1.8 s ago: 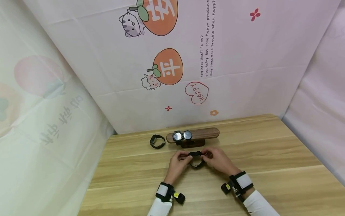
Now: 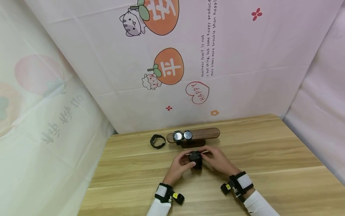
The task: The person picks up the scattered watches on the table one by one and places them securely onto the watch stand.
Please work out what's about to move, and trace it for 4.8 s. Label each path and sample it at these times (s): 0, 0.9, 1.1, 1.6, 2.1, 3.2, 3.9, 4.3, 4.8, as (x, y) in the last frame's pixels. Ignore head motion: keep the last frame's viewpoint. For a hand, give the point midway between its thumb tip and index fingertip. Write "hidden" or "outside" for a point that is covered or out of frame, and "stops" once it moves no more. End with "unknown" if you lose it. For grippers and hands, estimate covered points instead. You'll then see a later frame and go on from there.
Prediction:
left hand: (197, 156) (197, 156) (197, 156) (197, 157) (197, 157) (172, 142) (175, 138) stops

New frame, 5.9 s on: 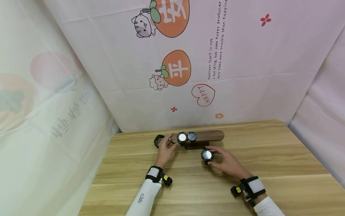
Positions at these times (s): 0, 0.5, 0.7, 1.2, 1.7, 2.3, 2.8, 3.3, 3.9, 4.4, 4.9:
black round-dial wristwatch: (207, 155) (211, 153) (212, 152) (215, 150) (218, 149) (221, 148) (223, 147) (226, 145) (227, 142) (227, 140) (226, 137)
right hand: (210, 155) (214, 152) (215, 151) (218, 150) (222, 149) (224, 148) (226, 147) (229, 145) (230, 142) (230, 139) (229, 137)

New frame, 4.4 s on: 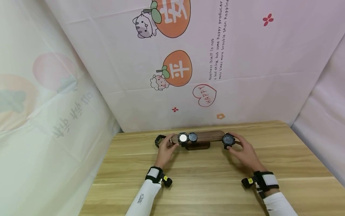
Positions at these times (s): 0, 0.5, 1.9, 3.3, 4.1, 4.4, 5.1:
black round-dial wristwatch: (228, 140) (227, 138) (220, 136) (213, 136) (209, 136) (207, 136) (205, 136)
right hand: (231, 140) (230, 138) (224, 135) (217, 135) (213, 136) (212, 136) (209, 136)

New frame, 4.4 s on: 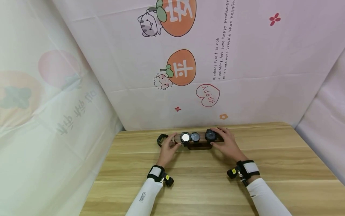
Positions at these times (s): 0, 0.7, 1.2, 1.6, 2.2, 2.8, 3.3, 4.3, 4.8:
left hand: (183, 138) (183, 138) (183, 138) (183, 138) (183, 138) (182, 138) (180, 138) (167, 138) (163, 140)
right hand: (215, 136) (212, 136) (211, 136) (211, 136) (211, 136) (211, 137) (215, 137) (216, 160) (217, 162)

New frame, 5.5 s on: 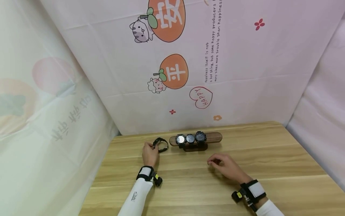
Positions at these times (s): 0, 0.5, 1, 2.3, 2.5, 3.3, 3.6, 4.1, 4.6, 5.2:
black sports wristwatch: (161, 145) (160, 147) (162, 148) (172, 157) (175, 158) (186, 162) (190, 163) (194, 162) stops
left hand: (158, 146) (158, 147) (159, 148) (169, 155) (172, 156) (184, 159) (187, 159) (192, 159) stops
right hand: (212, 163) (210, 163) (211, 164) (210, 164) (210, 164) (207, 163) (204, 160) stops

